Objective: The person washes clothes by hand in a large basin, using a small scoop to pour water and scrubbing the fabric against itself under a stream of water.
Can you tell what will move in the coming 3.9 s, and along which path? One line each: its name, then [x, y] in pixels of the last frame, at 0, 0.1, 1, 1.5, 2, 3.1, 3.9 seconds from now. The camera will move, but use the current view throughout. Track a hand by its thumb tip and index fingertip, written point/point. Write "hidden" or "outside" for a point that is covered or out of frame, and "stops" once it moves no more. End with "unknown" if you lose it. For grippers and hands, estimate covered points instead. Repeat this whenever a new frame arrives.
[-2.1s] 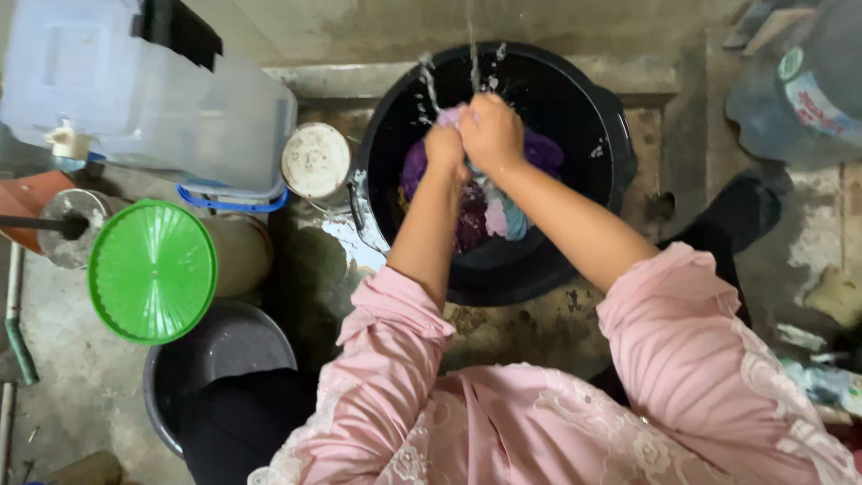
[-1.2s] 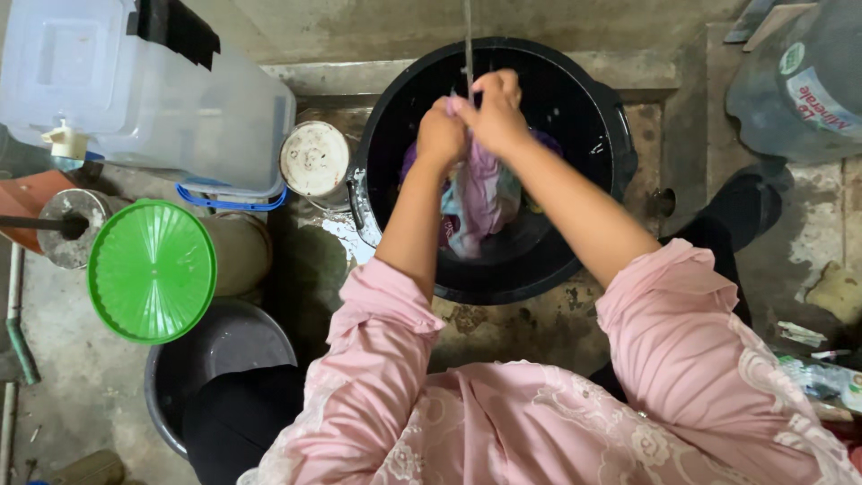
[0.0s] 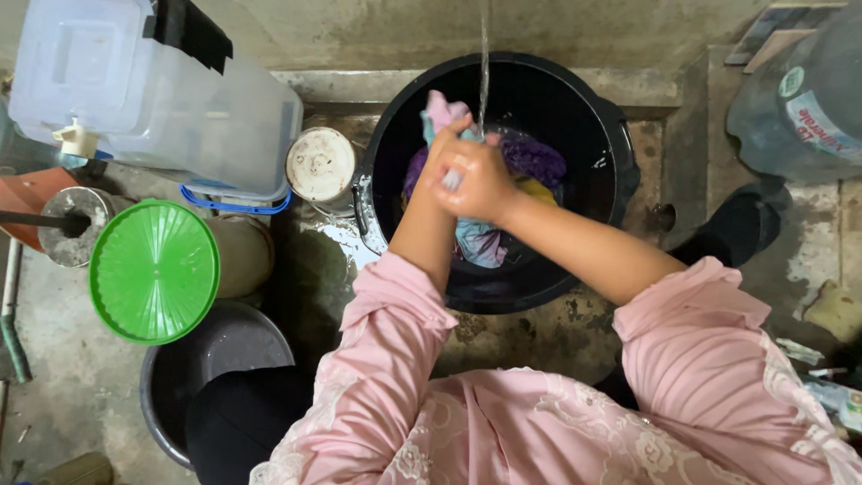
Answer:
pink and light blue tie-dye cloth: [465, 182] [477, 190] [466, 182] [486, 185] [478, 225] [485, 172] [473, 173]
left hand: [450, 121]/[486, 130] [456, 127]/[484, 133] [447, 117]/[474, 115] [473, 138]/[478, 129] [452, 131]/[477, 143] [472, 131]/[477, 125] [449, 130]/[451, 122]
right hand: [443, 178]/[452, 172] [443, 168]/[446, 164] [434, 176]/[437, 150] [483, 113]/[483, 118] [439, 168]/[448, 163] [483, 111]/[478, 121] [459, 133]/[467, 121]

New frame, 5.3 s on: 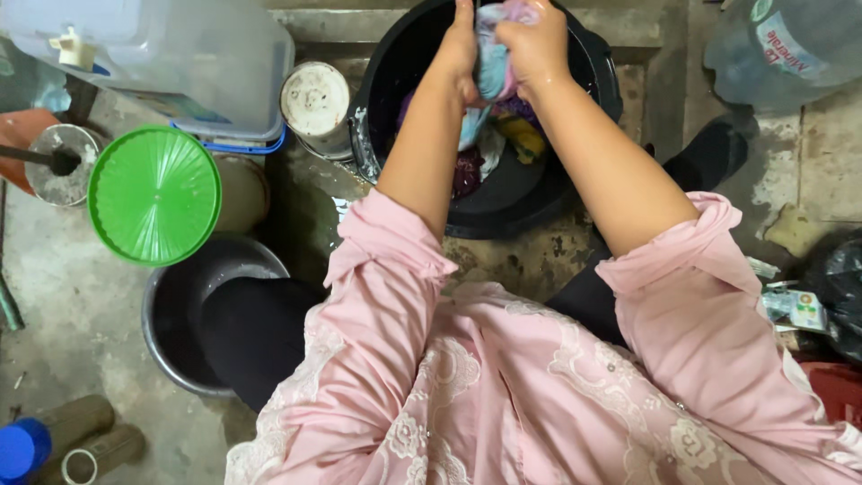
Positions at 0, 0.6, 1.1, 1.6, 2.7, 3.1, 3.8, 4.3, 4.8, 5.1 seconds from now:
pink and light blue tie-dye cloth: [493, 61] [464, 107] [455, 160] [469, 147] [459, 161] [470, 168] [469, 143] [481, 170] [472, 142] [476, 180]
left hand: outside/[499, 25] [442, 65]/[432, 55] [423, 76]/[453, 88] [477, 98]/[476, 85] [429, 82]/[465, 93] [433, 90]/[448, 92] [418, 56]/[441, 62] [448, 69]/[462, 77] [453, 79]/[466, 87] [441, 78]/[454, 88]
right hand: [498, 30]/[499, 11] [456, 56]/[468, 49] [439, 108]/[441, 100] [466, 58]/[461, 72] [430, 124]/[430, 119] [437, 106]/[446, 105] [453, 46]/[447, 53] [422, 75]/[436, 91] [452, 88]/[448, 77] [412, 113]/[417, 108]

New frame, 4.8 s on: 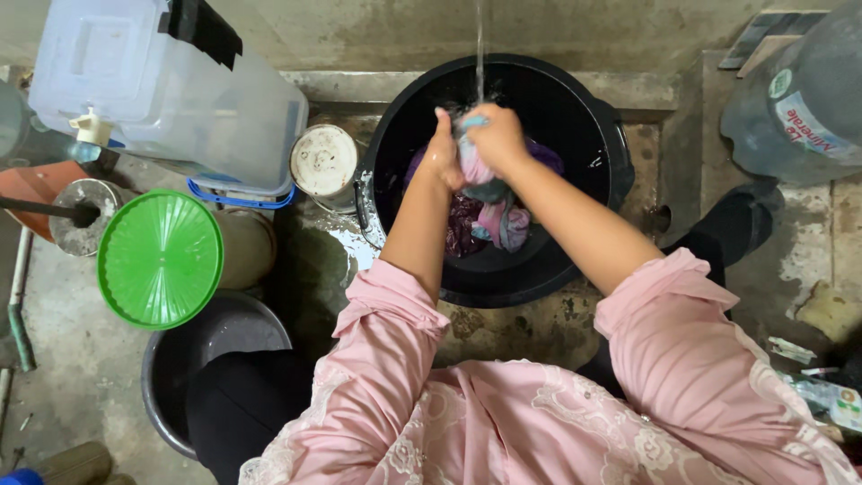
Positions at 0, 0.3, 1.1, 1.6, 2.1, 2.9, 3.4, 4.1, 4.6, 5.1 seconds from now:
pink and light blue tie-dye cloth: [485, 181] [489, 217] [492, 178] [475, 207] [487, 185] [480, 180] [480, 168] [490, 191] [479, 210] [479, 186]
left hand: [466, 121]/[479, 129] [455, 120]/[468, 128] [446, 89]/[494, 120] [445, 121]/[470, 132] [473, 122]/[486, 119] [478, 137]/[478, 135] [448, 112]/[457, 123] [444, 115]/[456, 126] [457, 114]/[455, 117] [474, 127]/[485, 119]
right hand: [465, 131]/[462, 121] [427, 157]/[431, 152] [470, 117]/[466, 119] [428, 160]/[446, 155] [476, 119]/[472, 122] [470, 111]/[470, 120] [440, 170]/[434, 128] [468, 129]/[473, 113] [438, 141]/[442, 134] [482, 102]/[472, 119]

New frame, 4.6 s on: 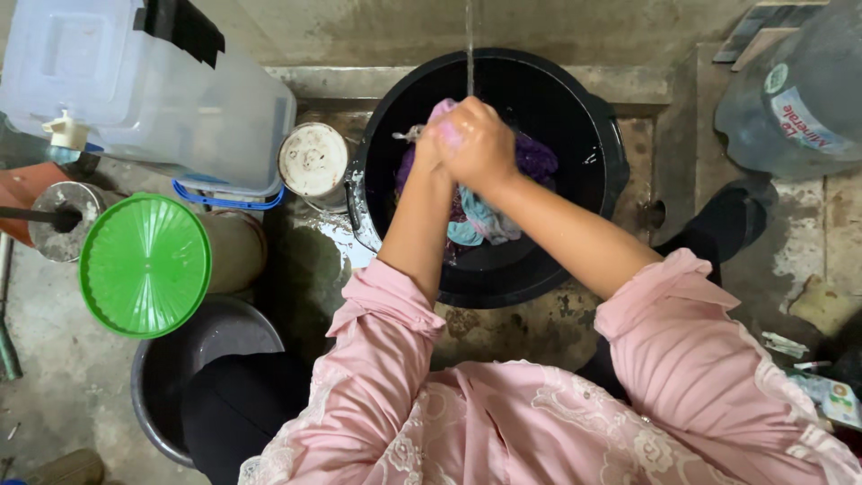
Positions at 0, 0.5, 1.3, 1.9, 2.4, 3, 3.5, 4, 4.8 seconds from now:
pink and light blue tie-dye cloth: [478, 205] [478, 180] [486, 183] [468, 203] [478, 182] [477, 179] [479, 196] [472, 136] [487, 92]
left hand: [454, 106]/[451, 110] [471, 119]/[482, 111] [484, 116]/[492, 110] [448, 119]/[458, 121] [414, 123]/[456, 130] [435, 121]/[473, 125] [417, 102]/[450, 112] [389, 17]/[422, 45] [413, 88]/[423, 109]
right hand: [435, 135]/[439, 128] [479, 94]/[469, 112] [490, 100]/[475, 100] [448, 124]/[460, 126] [469, 141]/[454, 105] [473, 73]/[469, 87] [470, 164]/[473, 121] unknown

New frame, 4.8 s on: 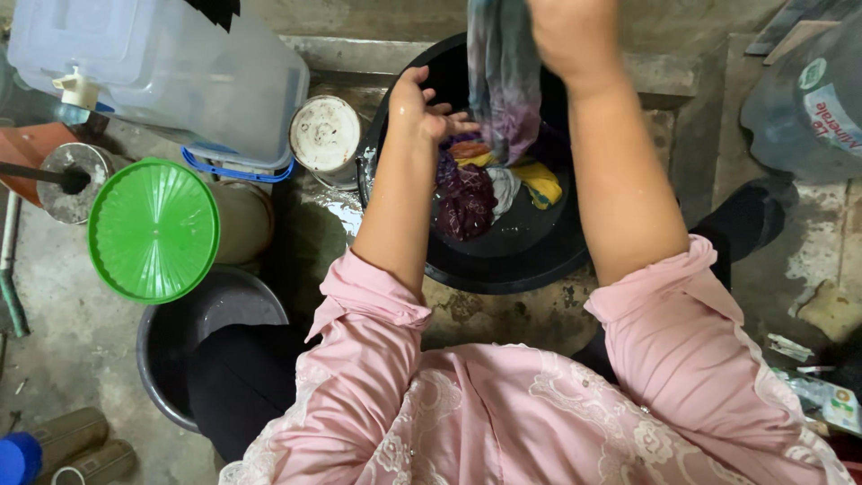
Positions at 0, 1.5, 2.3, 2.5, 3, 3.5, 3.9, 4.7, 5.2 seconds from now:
pink and light blue tie-dye cloth: [504, 74] [461, 99] [461, 111] [464, 110] [466, 111] [467, 113] [468, 113] [473, 124] [474, 111]
left hand: [427, 66]/[436, 90] [449, 77]/[447, 77] [434, 75]/[444, 72] [437, 75]/[453, 69] [442, 74]/[456, 71] [445, 76]/[455, 74] [446, 78]/[454, 78] [466, 105]/[471, 106] [481, 93]/[490, 86]
right hand: outside [481, 87]/[482, 74] [487, 96]/[468, 55] [480, 93]/[460, 52] [488, 87]/[475, 56] [490, 106]/[482, 64] [490, 108]/[481, 69] [486, 110]/[481, 92] [487, 162]/[479, 142]

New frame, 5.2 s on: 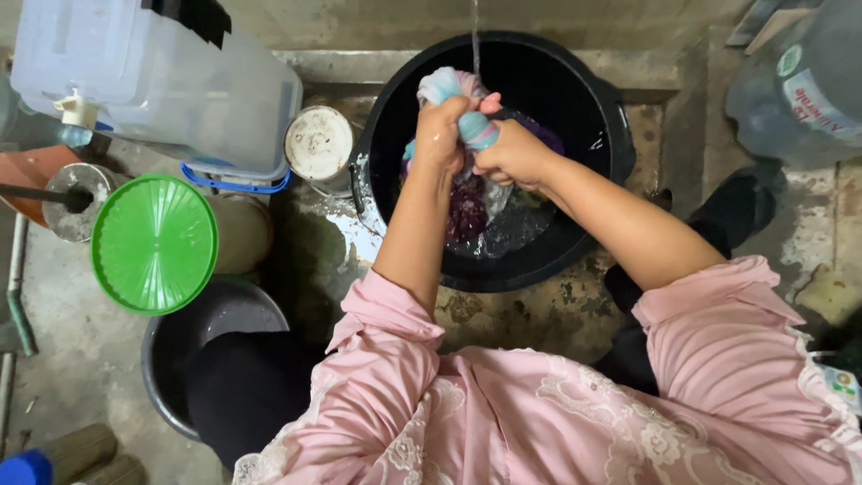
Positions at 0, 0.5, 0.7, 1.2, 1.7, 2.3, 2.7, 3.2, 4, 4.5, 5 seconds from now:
pink and light blue tie-dye cloth: [465, 119] [478, 131] [503, 124] [471, 163] [459, 151] [498, 133] [455, 137] [389, 119] [429, 132] [422, 132] [417, 121]
left hand: [471, 101]/[479, 94] [476, 103]/[478, 98] [487, 91]/[489, 92] [499, 155]/[490, 159] [458, 146]/[444, 135] [473, 157]/[470, 101] [496, 108]/[483, 75] [464, 116]/[465, 93] [498, 104]/[480, 47] [471, 120]/[453, 65] [476, 136]/[459, 89]
right hand: [480, 168]/[472, 149] [505, 182]/[483, 176] [467, 153]/[486, 95] [483, 126]/[475, 101] [465, 146]/[473, 139] [450, 106]/[459, 98] [448, 84]/[454, 68] [453, 163]/[453, 74] [440, 106]/[446, 101] [432, 91]/[442, 86] [423, 61]/[445, 62]

